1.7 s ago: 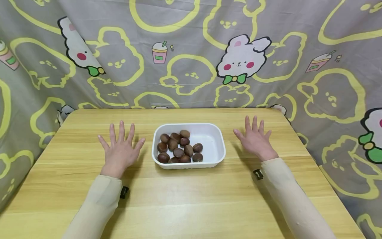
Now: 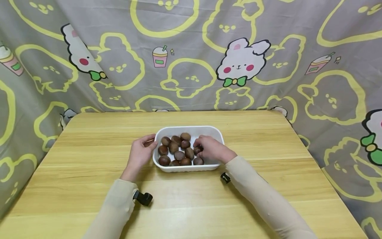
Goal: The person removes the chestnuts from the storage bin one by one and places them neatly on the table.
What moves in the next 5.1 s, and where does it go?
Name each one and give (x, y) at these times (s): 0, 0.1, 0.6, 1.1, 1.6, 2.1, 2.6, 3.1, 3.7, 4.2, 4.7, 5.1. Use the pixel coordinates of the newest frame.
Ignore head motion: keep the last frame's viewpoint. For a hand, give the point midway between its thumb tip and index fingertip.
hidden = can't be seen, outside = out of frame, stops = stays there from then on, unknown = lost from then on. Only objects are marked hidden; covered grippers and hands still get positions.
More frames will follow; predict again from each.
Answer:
brown chestnut: (198, 151) (197, 151) (198, 145) (208, 133) (227, 125) (234, 134) (234, 137) stops
right hand: (197, 153) (197, 154) (197, 147) (206, 135) (225, 127) (234, 134) (235, 137) (235, 135) (209, 143) (198, 162) (199, 163) (200, 159)

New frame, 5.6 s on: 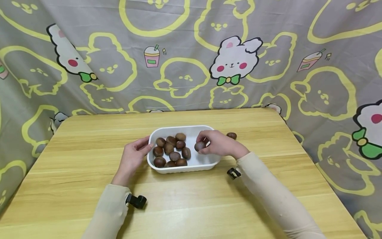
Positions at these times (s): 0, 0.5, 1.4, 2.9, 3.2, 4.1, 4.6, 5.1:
brown chestnut: (199, 146) (209, 138) (237, 129) (245, 134) stops
right hand: (199, 149) (207, 140) (237, 130) (242, 123) (224, 125) (186, 152) stops

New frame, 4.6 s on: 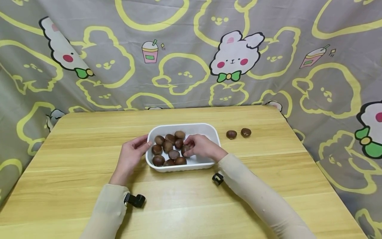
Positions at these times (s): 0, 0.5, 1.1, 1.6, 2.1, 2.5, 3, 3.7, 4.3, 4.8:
brown chestnut: (185, 151) (187, 151) (191, 147) (199, 137) (210, 128) (222, 124) (239, 120) (258, 125) (258, 132) (257, 132)
right hand: (184, 152) (186, 153) (188, 148) (197, 137) (208, 127) (221, 122) (237, 118) (257, 123) (258, 130) (259, 129)

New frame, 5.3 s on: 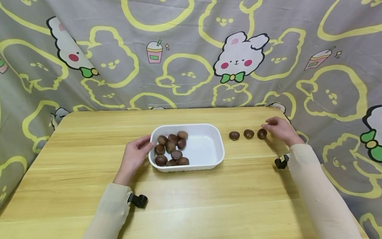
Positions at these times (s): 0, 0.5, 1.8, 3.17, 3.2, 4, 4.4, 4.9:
brown chestnut: (183, 161) (183, 161) (183, 161) (190, 157) (190, 156) (200, 141) (212, 135) (232, 124)
right hand: (265, 122) (243, 115) (182, 162) (187, 159) (188, 158) (197, 141) (210, 134) (230, 123)

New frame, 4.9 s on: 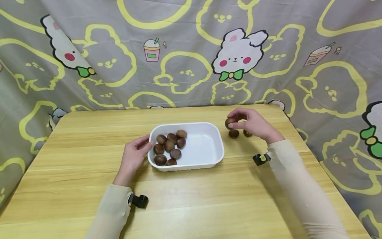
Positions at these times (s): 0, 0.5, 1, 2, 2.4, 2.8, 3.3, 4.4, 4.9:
brown chestnut: (231, 123) (249, 122) (264, 123) (274, 132) (276, 132) stops
right hand: (229, 121) (248, 119) (264, 120) (276, 128) (278, 128) (278, 120) (249, 115) (176, 152) (175, 156)

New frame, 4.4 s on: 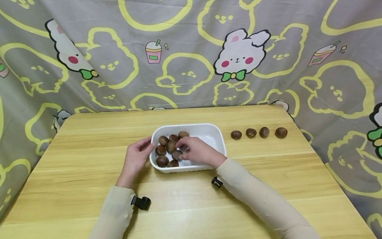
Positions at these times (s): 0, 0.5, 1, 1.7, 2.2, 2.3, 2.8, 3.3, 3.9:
brown chestnut: (177, 155) (177, 155) (178, 155) (185, 151) (200, 138) (204, 136) (225, 125) (247, 124) (268, 127)
right hand: (178, 153) (176, 157) (177, 158) (182, 153) (197, 141) (200, 138) (223, 126) (245, 124) (266, 126)

